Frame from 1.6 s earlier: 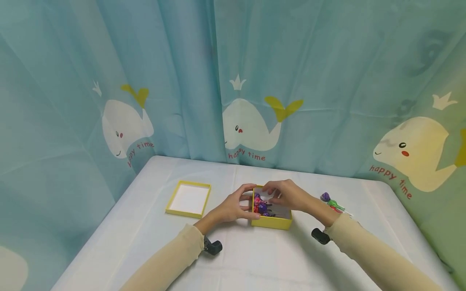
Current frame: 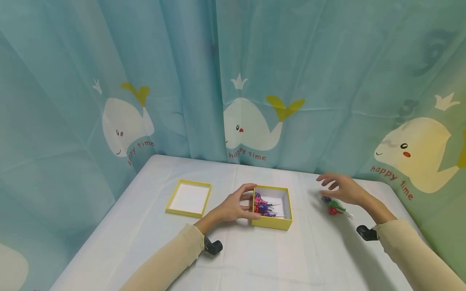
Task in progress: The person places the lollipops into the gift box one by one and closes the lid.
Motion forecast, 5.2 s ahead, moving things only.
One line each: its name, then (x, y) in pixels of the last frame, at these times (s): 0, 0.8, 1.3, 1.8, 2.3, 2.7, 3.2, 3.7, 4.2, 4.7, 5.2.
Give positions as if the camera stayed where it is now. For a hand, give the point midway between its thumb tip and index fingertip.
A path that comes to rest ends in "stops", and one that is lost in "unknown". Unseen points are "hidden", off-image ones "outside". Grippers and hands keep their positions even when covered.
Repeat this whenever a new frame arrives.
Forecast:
purple lollipop: (326, 199) (326, 196) (326, 195) (327, 195) (328, 189) (327, 178) (323, 172) (309, 174) (286, 182) (271, 191) (264, 205)
right hand: (319, 189) (323, 199) (324, 199) (324, 200) (327, 192) (326, 180) (323, 174) (308, 177) (285, 184) (270, 194) (264, 208)

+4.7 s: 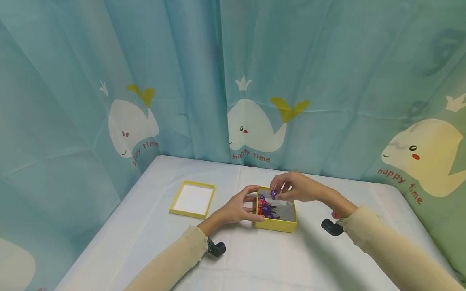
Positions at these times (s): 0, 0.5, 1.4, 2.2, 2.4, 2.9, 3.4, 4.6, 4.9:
purple lollipop: (275, 193) (268, 206) (268, 213) stops
right hand: (274, 196) (267, 210) (268, 217) (268, 218) (269, 217) (275, 204) (298, 197) (337, 213) (338, 216)

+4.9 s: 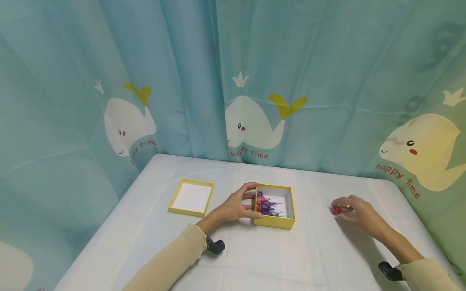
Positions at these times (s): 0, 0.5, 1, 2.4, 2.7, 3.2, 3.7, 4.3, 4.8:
red lollipop: (336, 210) (337, 209) (337, 209) (301, 182) (291, 181) (277, 185) (265, 194) (262, 199) (261, 200)
right hand: (337, 212) (336, 212) (335, 212) (300, 186) (290, 185) (275, 188) (264, 196) (260, 201) (259, 203)

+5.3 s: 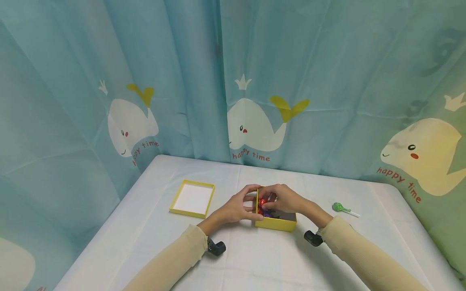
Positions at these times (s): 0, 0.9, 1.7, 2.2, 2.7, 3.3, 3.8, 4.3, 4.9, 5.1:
right hand: (260, 205) (271, 199) (299, 194) (311, 197) (327, 199) (334, 205) (335, 207) stops

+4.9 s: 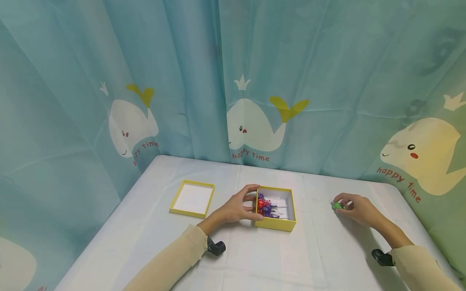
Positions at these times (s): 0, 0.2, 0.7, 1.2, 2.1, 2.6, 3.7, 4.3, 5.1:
green lollipop: (336, 206) (336, 206) (334, 197) (319, 183) (279, 182) (268, 191) (263, 196) stops
right hand: (337, 209) (337, 210) (333, 200) (318, 188) (278, 185) (266, 194) (262, 199) stops

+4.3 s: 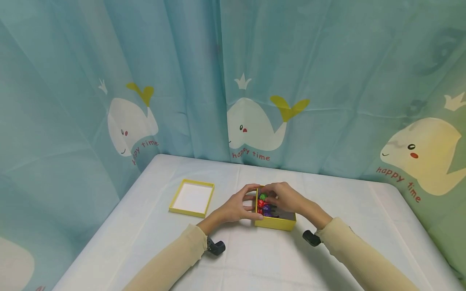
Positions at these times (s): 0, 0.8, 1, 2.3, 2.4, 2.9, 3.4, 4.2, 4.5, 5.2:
right hand: (263, 198) (264, 198) (265, 198) (271, 194) (271, 193) (269, 191) (252, 186) (212, 187) (210, 190) (209, 192)

